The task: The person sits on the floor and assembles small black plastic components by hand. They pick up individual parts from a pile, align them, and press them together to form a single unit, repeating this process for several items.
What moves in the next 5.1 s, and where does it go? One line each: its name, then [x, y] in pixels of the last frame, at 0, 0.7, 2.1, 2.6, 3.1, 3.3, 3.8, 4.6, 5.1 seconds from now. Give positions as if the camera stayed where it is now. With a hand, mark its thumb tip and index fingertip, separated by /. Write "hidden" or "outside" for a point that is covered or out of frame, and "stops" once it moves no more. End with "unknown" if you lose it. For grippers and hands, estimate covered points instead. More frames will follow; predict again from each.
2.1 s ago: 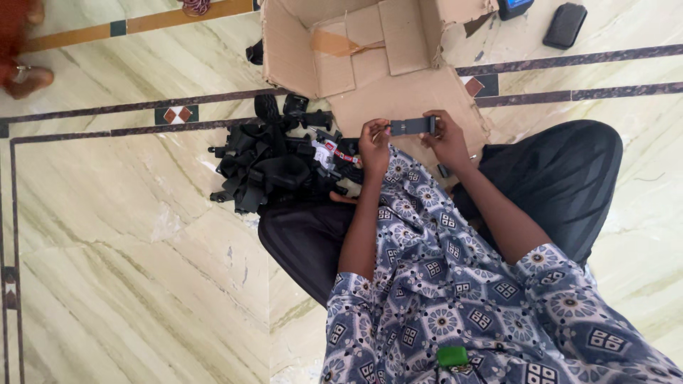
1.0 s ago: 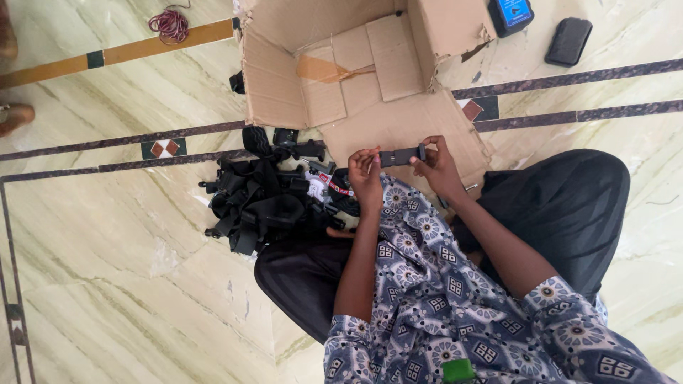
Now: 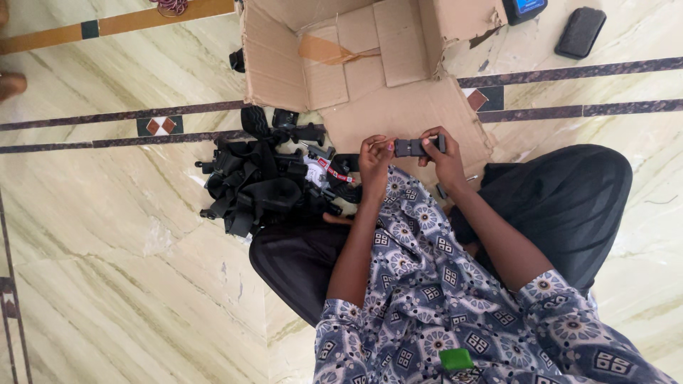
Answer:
assembled black plastic phone clamp: [417, 146] [420, 144] [424, 141] [418, 147] [420, 144] [422, 144] [422, 143] [440, 49] [351, 23]
left hand: [391, 144]/[382, 135] [392, 145]/[386, 133] [386, 143]/[389, 128] [393, 143]/[383, 127] [398, 148]/[386, 132] [398, 149]/[388, 138] [400, 150]/[389, 147] [364, 140]/[368, 143] [390, 144]/[385, 146]
right hand: [424, 139]/[423, 139] [425, 139]/[425, 140] [430, 136]/[427, 137] [420, 144]/[419, 143] [423, 140]/[422, 140] [424, 141]/[424, 142] [424, 141]/[422, 143] [441, 159]/[446, 125] [442, 190]/[433, 169]

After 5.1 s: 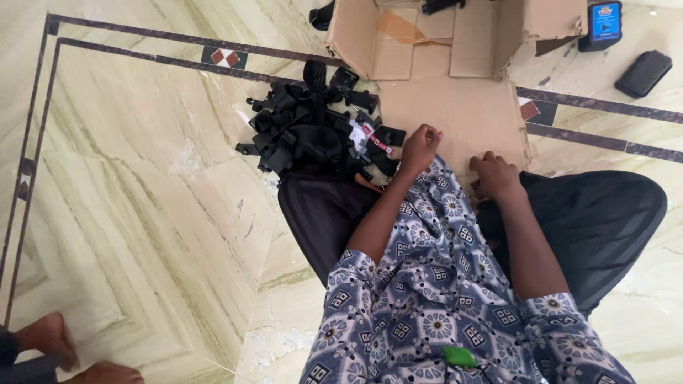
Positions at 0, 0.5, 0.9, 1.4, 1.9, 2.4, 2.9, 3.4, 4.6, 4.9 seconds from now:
black clamp half with metal rod: [477, 188] [465, 161] [471, 144] [481, 133] [475, 137] [465, 157] [466, 166] [471, 143] [469, 136] [465, 144]
black clamp half with rod and thumb screw: [366, 118] [366, 118] [366, 118] [365, 124] [371, 117] [403, 128] [419, 134] [426, 138] [428, 134] [434, 136]
left hand: [442, 134]/[435, 135] [445, 139]/[438, 138] [433, 138]/[431, 132] [387, 132]/[378, 120] [386, 133]/[384, 122] [415, 148]/[399, 129] [424, 142]/[417, 123] [421, 137]/[415, 123] [417, 133]/[414, 117] [423, 136]/[421, 119]
right hand: [479, 191]/[475, 169] [460, 170]/[461, 150] [471, 142]/[465, 135] [478, 138]/[485, 125] [470, 142]/[482, 132] [470, 150]/[473, 141] [463, 166]/[466, 152] [471, 141]/[479, 133] [472, 141]/[481, 123] [474, 133]/[465, 125]

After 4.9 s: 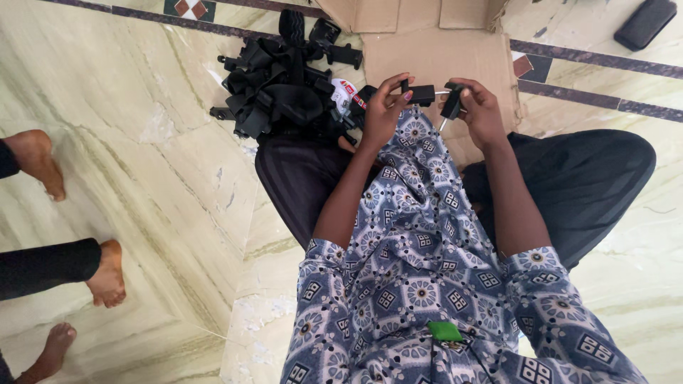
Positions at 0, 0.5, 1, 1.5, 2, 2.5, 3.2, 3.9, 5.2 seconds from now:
black clamp half with metal rod: [451, 103] [445, 100] [452, 97] [449, 102] [448, 103] [447, 106] [442, 120] [447, 102] [444, 111]
left hand: [408, 95]/[406, 75] [407, 92]/[405, 71] [410, 96]/[407, 73] [414, 102]/[415, 76] [413, 104]/[420, 77] [413, 109]/[424, 87] [417, 112]/[431, 91] [416, 103]/[409, 82] [411, 117]/[427, 98]
right hand: [462, 90]/[453, 82] [446, 106]/[451, 86] [445, 110]/[453, 84] [439, 117]/[447, 92] [437, 117]/[443, 93] [439, 115]/[438, 96] [444, 104]/[434, 115] [443, 111]/[446, 89] [450, 95]/[436, 101]

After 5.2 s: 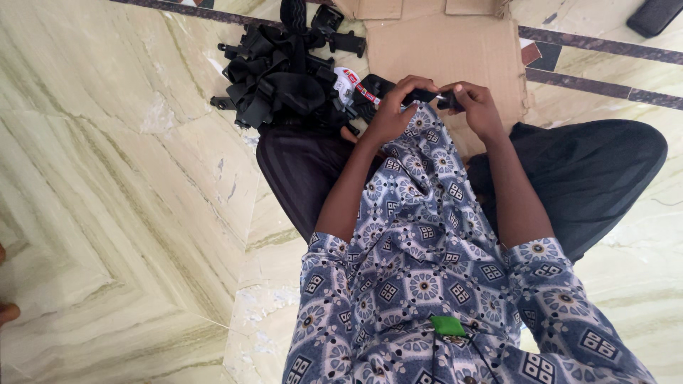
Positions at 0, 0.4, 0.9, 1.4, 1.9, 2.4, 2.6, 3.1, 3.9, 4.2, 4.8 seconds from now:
black clamp half with metal rod: [450, 101] [446, 106] [440, 117] [437, 122] [451, 102] [457, 101] [449, 103] [451, 98] [447, 111] stops
black clamp half with rod and thumb screw: [420, 95] [421, 98] [416, 107] [419, 113] [421, 90] [429, 105] [425, 106] [422, 95] [428, 95] stops
left hand: [416, 109]/[433, 89] [415, 85]/[427, 73] [406, 107]/[415, 84] [415, 90]/[417, 77] [414, 86]/[411, 79] [431, 120]/[436, 91] [429, 117]/[428, 93] [431, 105]/[419, 80] [435, 107]/[426, 83] stops
right hand: [457, 84]/[442, 91] [446, 93]/[435, 100] [440, 103]/[431, 112] [429, 135]/[427, 130] [436, 109]/[436, 97] [446, 95]/[444, 95] [449, 89]/[441, 91] [460, 90]/[461, 75] [441, 96]/[439, 89] [440, 104]/[443, 85] [439, 106]/[441, 85]

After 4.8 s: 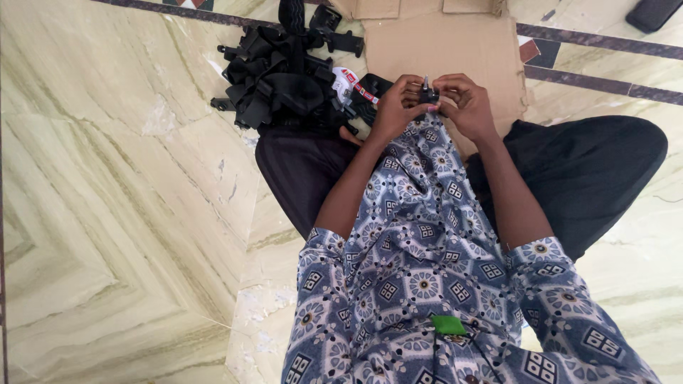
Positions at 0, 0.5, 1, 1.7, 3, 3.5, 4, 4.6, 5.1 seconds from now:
black clamp half with rod and thumb screw: [427, 95] [428, 96] [429, 96] [428, 96] [430, 97] [430, 97] [429, 96] [410, 82] [414, 83]
left hand: [433, 107]/[424, 83] [434, 108]/[424, 82] [433, 108]/[424, 82] [433, 108]/[424, 82] [435, 110]/[425, 83] [435, 110]/[425, 84] [435, 109]/[425, 83] [420, 90]/[406, 72] [423, 92]/[411, 72]
right hand: [437, 107]/[439, 86] [436, 107]/[438, 87] [439, 106]/[439, 88] [441, 99]/[441, 93] [444, 97]/[449, 88] [443, 98]/[449, 83] [441, 101]/[448, 84] [428, 131]/[418, 124] [441, 102]/[444, 94]

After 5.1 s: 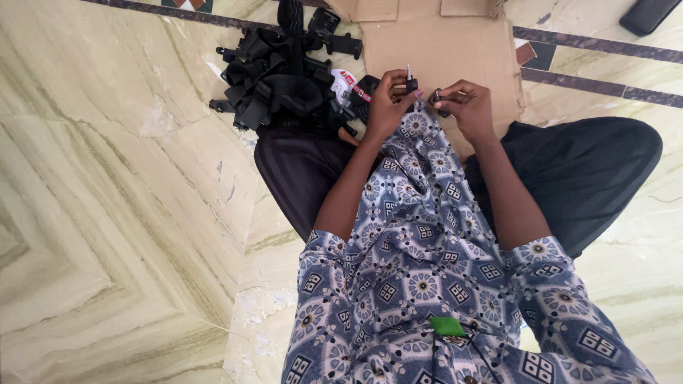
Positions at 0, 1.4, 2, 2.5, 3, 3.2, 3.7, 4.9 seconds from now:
black clamp half with rod and thumb screw: [411, 85] [427, 94] [432, 96] [424, 94] [422, 93] [422, 94] [425, 95] [420, 92]
left hand: [420, 93]/[407, 74] [424, 97]/[432, 85] [430, 102]/[435, 81] [428, 101]/[431, 77] [425, 98]/[427, 76] [426, 100]/[428, 76] [427, 105]/[430, 79] [421, 95]/[423, 81]

